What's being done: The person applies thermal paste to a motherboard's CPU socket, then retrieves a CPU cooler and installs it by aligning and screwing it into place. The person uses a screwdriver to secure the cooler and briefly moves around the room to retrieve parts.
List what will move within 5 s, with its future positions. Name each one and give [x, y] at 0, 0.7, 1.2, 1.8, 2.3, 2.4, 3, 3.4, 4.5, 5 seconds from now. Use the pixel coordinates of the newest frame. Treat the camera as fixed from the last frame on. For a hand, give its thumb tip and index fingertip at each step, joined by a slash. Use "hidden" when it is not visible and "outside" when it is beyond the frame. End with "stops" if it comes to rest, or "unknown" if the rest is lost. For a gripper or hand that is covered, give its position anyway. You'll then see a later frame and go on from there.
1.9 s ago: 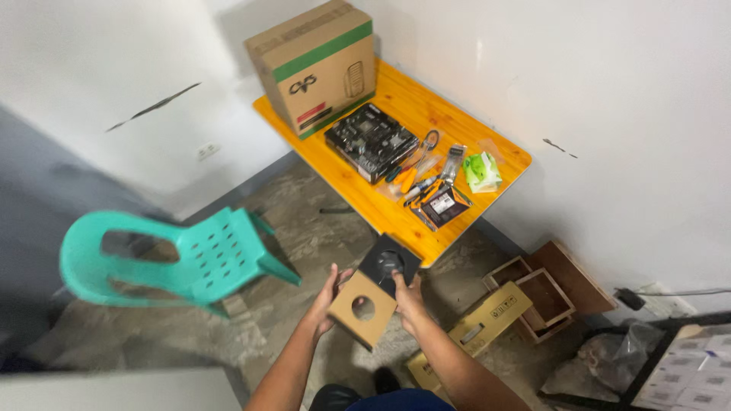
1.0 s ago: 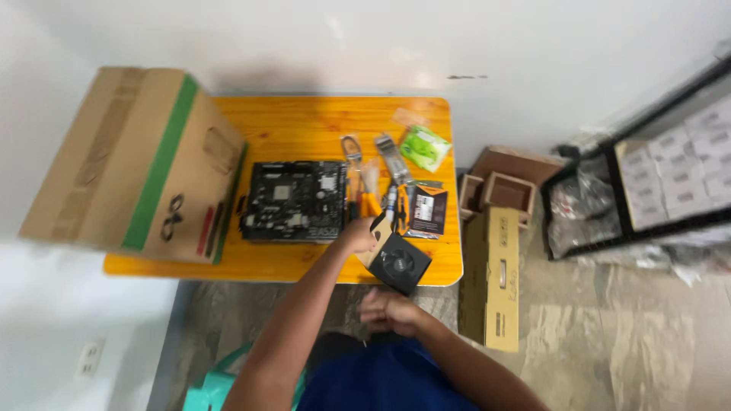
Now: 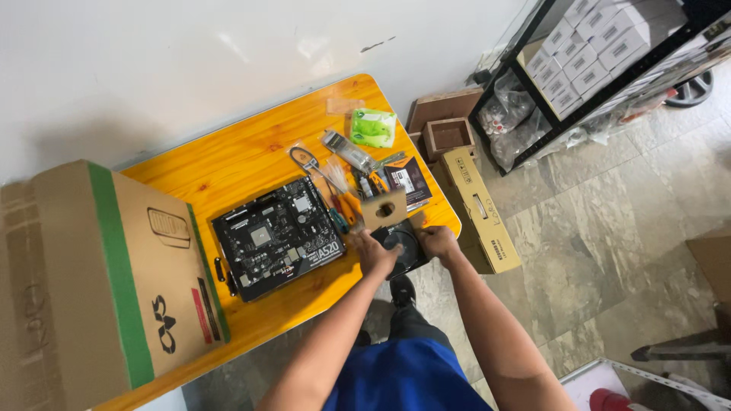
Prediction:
CPU cooler with black fan: [400, 245] [392, 250] [392, 250] [392, 250] [392, 250] [388, 254] [387, 245] [411, 235] [326, 260] [285, 230]
clear plastic cover: hidden [394, 246] [391, 244] [422, 174] [406, 179] [406, 179] [406, 179] [406, 179] hidden hidden
left hand: [397, 241]/[366, 225] [375, 240]/[360, 243] [371, 249]/[368, 247] [376, 255]/[371, 256] [370, 261]/[365, 261] [371, 258]/[371, 265] [377, 253]/[383, 261] [367, 235]/[367, 233] [359, 280]/[315, 224] [249, 210]/[253, 203]
right hand: [417, 230]/[417, 233] [388, 260]/[392, 229] [385, 265]/[388, 217] [412, 194]/[429, 145] [401, 213]/[403, 194] [391, 273]/[391, 233] [398, 264]/[404, 211] [427, 244]/[413, 198] [348, 216]/[340, 227] [321, 182]/[317, 197]

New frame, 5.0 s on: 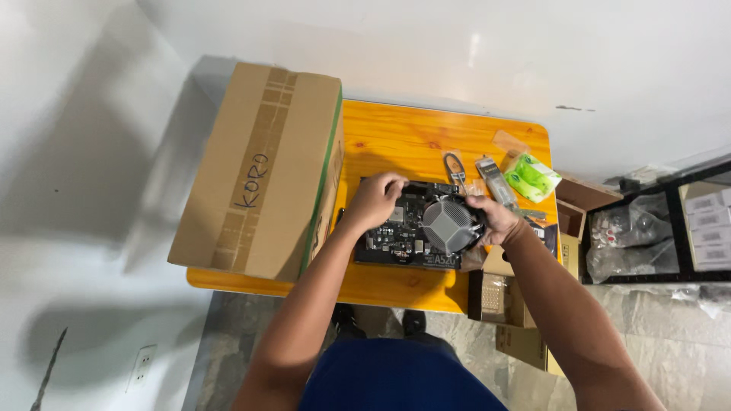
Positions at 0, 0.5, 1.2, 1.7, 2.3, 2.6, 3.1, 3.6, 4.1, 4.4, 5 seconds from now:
CPU cooler with black fan: [451, 225] [423, 189] [409, 189] [421, 187] [403, 191] [406, 196] stops
left hand: [401, 186]/[404, 182] [367, 188]/[366, 183] [364, 199]/[360, 202] [359, 174]/[365, 174] [352, 209]/[352, 200] [365, 215]/[367, 202] [379, 221]/[380, 204] [380, 223]/[381, 205] [386, 219]/[388, 199] [396, 212]/[399, 194] [404, 196]/[402, 190]
right hand: [468, 198]/[448, 207] [424, 197]/[399, 171] [407, 191]/[387, 167] [433, 162]/[410, 175] [408, 198]/[387, 167] [415, 199]/[394, 167] [422, 195]/[401, 159] [424, 199]/[407, 159] [435, 201]/[424, 159] [439, 206]/[434, 160] [437, 215]/[437, 167]

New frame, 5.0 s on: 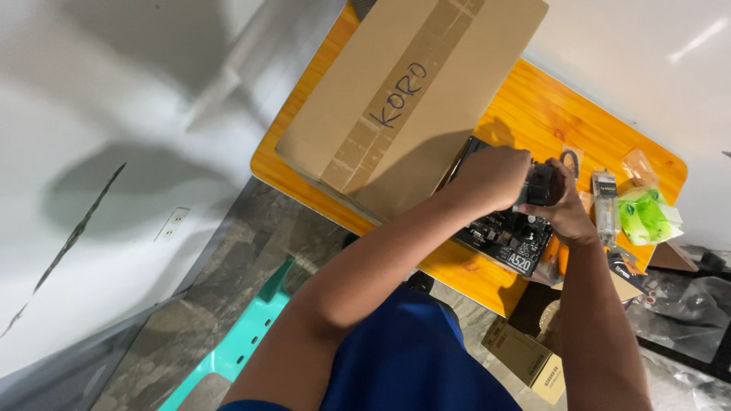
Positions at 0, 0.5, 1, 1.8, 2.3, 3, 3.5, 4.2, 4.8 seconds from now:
CPU cooler with black fan: [539, 186] [543, 186] [535, 186] [505, 188] [501, 187] [503, 185] [503, 183] [489, 190] [491, 187]
left hand: [517, 179]/[516, 172] [513, 173]/[514, 172] [509, 179]/[512, 169] [490, 166]/[492, 162] [489, 165]/[492, 160] [497, 164]/[497, 159] [496, 167]/[496, 159] [478, 168]/[480, 164] [459, 181]/[459, 174]
right hand: [524, 210]/[549, 160] [529, 209]/[556, 161] [523, 211]/[548, 162] [497, 217]/[499, 159] [496, 212]/[497, 152] [496, 210]/[493, 156] [498, 208]/[492, 154] [483, 216]/[487, 157] [478, 219]/[488, 151]

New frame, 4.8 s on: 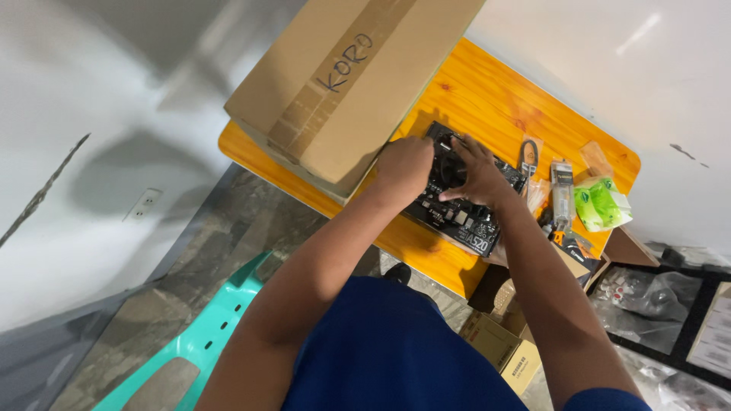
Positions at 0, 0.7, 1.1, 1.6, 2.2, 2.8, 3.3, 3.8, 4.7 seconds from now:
orange-handled screwdriver: [524, 236] [524, 236] [524, 236] [524, 236] [524, 236] [527, 229] [623, 181] [604, 177] [568, 161]
left hand: [420, 163]/[421, 156] [389, 175]/[392, 169] [390, 190]/[398, 173] [408, 168]/[407, 163] [408, 178]/[419, 142] [420, 191]/[445, 150] [415, 191]/[440, 147] stops
right hand: [442, 204]/[453, 139] [444, 203]/[460, 143] [438, 201]/[457, 144] [430, 181]/[430, 172] [522, 221]/[531, 216] [488, 234]/[504, 234] [569, 181]/[587, 174] [528, 179]/[532, 157] [507, 163]/[493, 154]

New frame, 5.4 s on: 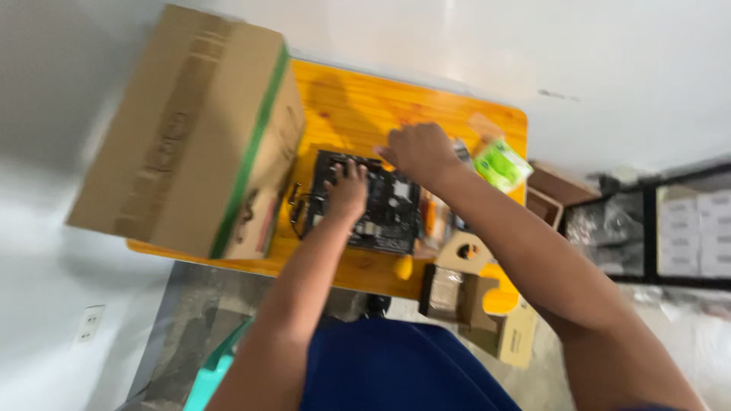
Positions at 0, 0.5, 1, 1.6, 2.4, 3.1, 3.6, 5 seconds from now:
orange-handled screwdriver: [387, 160] [383, 156] [398, 148] [315, 172] [308, 183] [315, 181] [306, 178] [321, 149]
left hand: [359, 198]/[365, 163] [386, 186]/[383, 162] [393, 203]/[389, 164] [394, 189]/[388, 165] [395, 170]/[387, 159] [391, 160]/[389, 156] [393, 163]/[388, 151] [398, 193]/[392, 165]
right hand: [384, 155]/[402, 147] [401, 159]/[412, 139] [406, 150]/[427, 139] [340, 174]/[350, 158] [359, 181]/[339, 185] [342, 175]/[359, 165] [335, 188]/[339, 168] [361, 159]/[350, 148]

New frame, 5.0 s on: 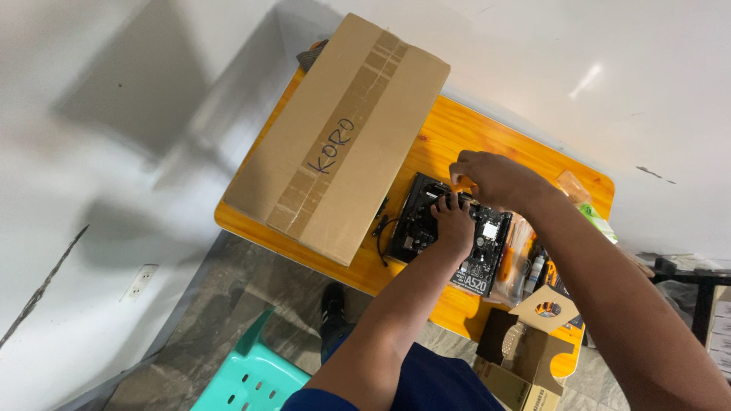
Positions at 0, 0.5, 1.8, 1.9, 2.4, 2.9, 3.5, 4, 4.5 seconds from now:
orange-handled screwdriver: [461, 183] [459, 176] [507, 165] [532, 191] [507, 225] [488, 233] stops
left hand: [467, 228]/[466, 199] [465, 218]/[464, 197] [435, 221]/[448, 196] [431, 221]/[448, 194] [421, 223]/[445, 193] stops
right hand: [468, 194]/[458, 180] [462, 183]/[466, 162] [493, 162]/[512, 149] [528, 194]/[544, 181] [506, 225]/[517, 215] [488, 242]/[486, 226] [479, 239]/[487, 212] [482, 227]/[499, 215] [484, 240]/[494, 216]

